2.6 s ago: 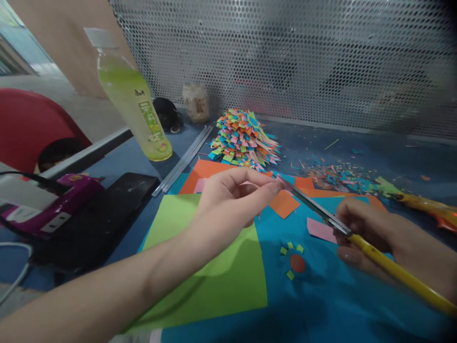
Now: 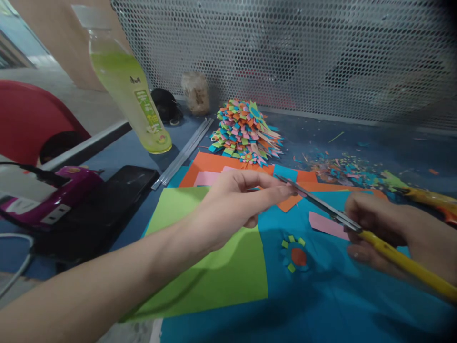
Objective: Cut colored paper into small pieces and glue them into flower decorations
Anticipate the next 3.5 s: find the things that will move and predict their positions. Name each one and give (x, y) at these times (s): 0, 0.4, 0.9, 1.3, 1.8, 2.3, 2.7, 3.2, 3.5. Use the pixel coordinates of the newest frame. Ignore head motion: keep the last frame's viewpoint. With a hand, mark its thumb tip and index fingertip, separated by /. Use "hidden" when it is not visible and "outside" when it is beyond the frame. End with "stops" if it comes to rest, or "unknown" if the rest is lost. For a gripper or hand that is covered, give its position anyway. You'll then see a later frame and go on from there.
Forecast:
large scissors with yellow and red handles: (358, 230) (352, 227) (343, 210) (339, 214) (350, 203) (364, 162) (360, 168) (358, 178) (353, 184)
small pink paper scrap: (293, 189) (291, 187) (295, 189) (308, 224) (316, 213) hidden hidden hidden hidden
left hand: (296, 187)/(289, 202) (293, 187)/(287, 202) (293, 188)/(287, 200) (304, 221)/(296, 225) (292, 207)/(298, 201) (278, 192)/(274, 161) (289, 193)/(266, 144) (306, 214)/(285, 124) (300, 215)/(302, 142)
right hand: (330, 245)/(353, 237) (330, 243)/(351, 234) (317, 222)/(338, 218) (305, 233)/(320, 215) (314, 217)/(338, 202) (362, 161)/(364, 161) (332, 176)/(360, 169) (325, 193)/(351, 180) (320, 198)/(348, 186)

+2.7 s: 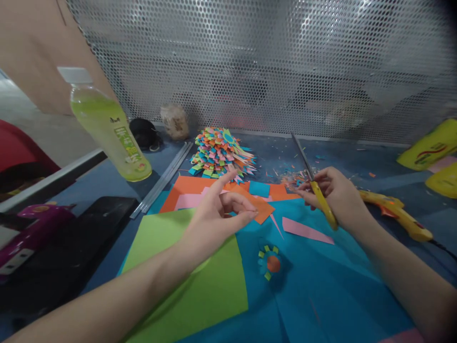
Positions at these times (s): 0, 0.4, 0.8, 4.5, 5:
large scissors with yellow and red handles: (313, 183) (311, 191) (308, 196) hidden hidden
left hand: (257, 210)/(238, 170) (265, 228)/(246, 158) (259, 230)/(258, 171) (299, 246)/(292, 271) (301, 247)/(289, 270)
right hand: (294, 191)/(313, 183) (289, 206)/(308, 193) (287, 211)/(306, 198) unknown

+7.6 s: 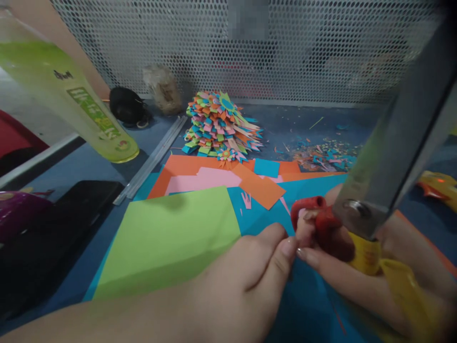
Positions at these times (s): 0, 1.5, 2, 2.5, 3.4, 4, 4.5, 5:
large scissors with yellow and red handles: hidden (380, 198) (380, 193) (381, 189) (379, 186) (371, 191) (372, 186) (366, 189)
left hand: (300, 242)/(301, 265) (311, 241)/(294, 285) (308, 239)/(298, 275) (312, 243)/(301, 281) (294, 235)/(286, 264) (298, 240)/(295, 268) (301, 237)/(295, 270) (300, 238)/(299, 267)

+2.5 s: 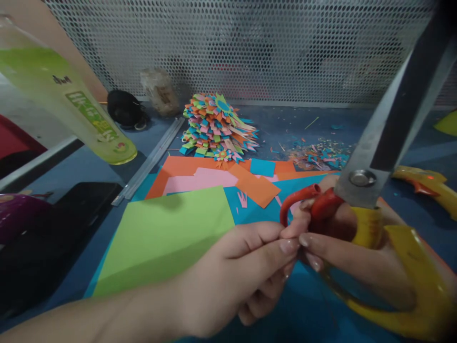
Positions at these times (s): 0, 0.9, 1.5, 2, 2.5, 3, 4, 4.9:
large scissors with yellow and red handles: (361, 183) (361, 181) (355, 186) (355, 181) (350, 185) (348, 165) (337, 166) (322, 177)
left hand: (301, 236)/(291, 271) (285, 230)/(278, 257) (289, 233)/(287, 261) (292, 231)/(286, 262) (291, 232)/(290, 260) (264, 202)/(269, 218) (243, 206)/(247, 186) (243, 203)/(251, 190)
right hand: (289, 233)/(302, 210) (287, 228)/(295, 210) (286, 229)/(294, 206) (285, 231)/(295, 206) (282, 229)/(295, 203) (297, 199)/(309, 199) (299, 195)/(319, 177) (287, 201)/(311, 182)

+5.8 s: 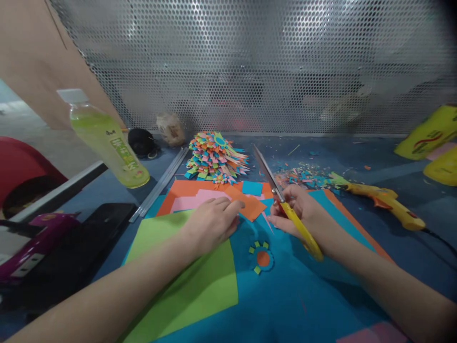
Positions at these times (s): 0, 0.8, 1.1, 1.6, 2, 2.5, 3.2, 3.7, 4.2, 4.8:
large scissors with yellow and red handles: (282, 200) (284, 200) (283, 205) (278, 216) (280, 215) (275, 220) (274, 223) (277, 221) (277, 219) (278, 215)
bunch of thin pink paper slivers: (237, 215) (237, 209) (249, 219) (257, 231) (257, 224) (257, 230) (260, 235) stops
left hand: (236, 218)/(240, 210) (233, 212)/(241, 204) (248, 217)/(247, 205) (262, 229)/(252, 218) (254, 219)/(244, 210) (252, 231)/(250, 211) (260, 240)/(257, 219) (258, 244)/(257, 225) (268, 234)/(264, 224) (262, 237)/(262, 213)
right hand: (263, 222)/(281, 207) (263, 218)/(282, 206) (260, 223)/(280, 207) (252, 238)/(275, 217) (258, 235)/(273, 218) (261, 235)/(274, 219) (266, 239)/(275, 223) (261, 239)/(274, 221) (256, 241)/(273, 220) (263, 234)/(273, 216)

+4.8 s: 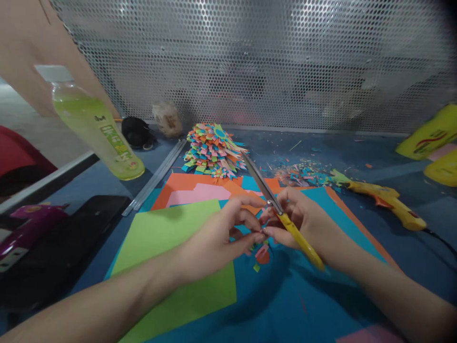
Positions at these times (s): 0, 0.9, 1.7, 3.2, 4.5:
large scissors with yellow and red handles: (280, 212) (284, 207) (292, 194) (285, 210) (287, 204)
bunch of thin pink paper slivers: (263, 234) (262, 236) (268, 220) (259, 225) (260, 230)
left hand: (262, 234)/(263, 210) (261, 237)/(261, 213) (266, 261)/(269, 214) (266, 224)/(257, 217) (261, 222)/(254, 197)
right hand: (263, 231)/(275, 213) (265, 236)/(278, 214) (271, 217)/(284, 199) (260, 221)/(277, 210) (264, 226)/(280, 209)

